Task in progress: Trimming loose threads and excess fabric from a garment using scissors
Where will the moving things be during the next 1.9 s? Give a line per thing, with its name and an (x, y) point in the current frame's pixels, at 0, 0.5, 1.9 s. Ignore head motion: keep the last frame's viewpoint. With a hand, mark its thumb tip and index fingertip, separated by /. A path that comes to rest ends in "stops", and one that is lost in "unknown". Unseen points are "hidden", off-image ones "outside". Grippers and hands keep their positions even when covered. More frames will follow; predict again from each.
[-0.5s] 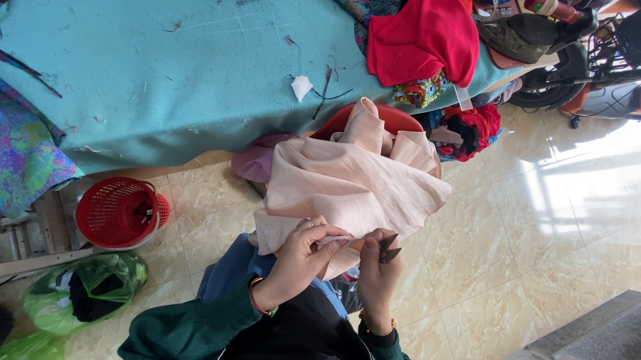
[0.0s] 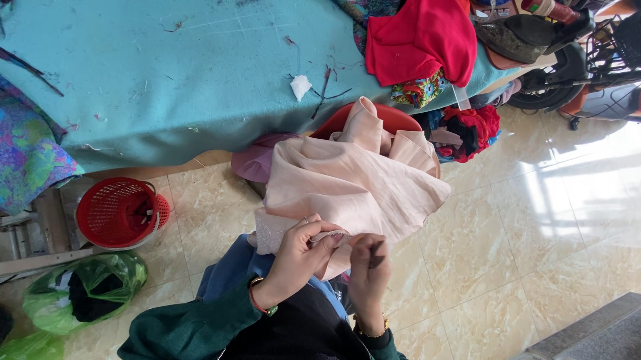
right hand: (359, 245)/(357, 250) (376, 258)/(358, 235) (358, 244)/(350, 248)

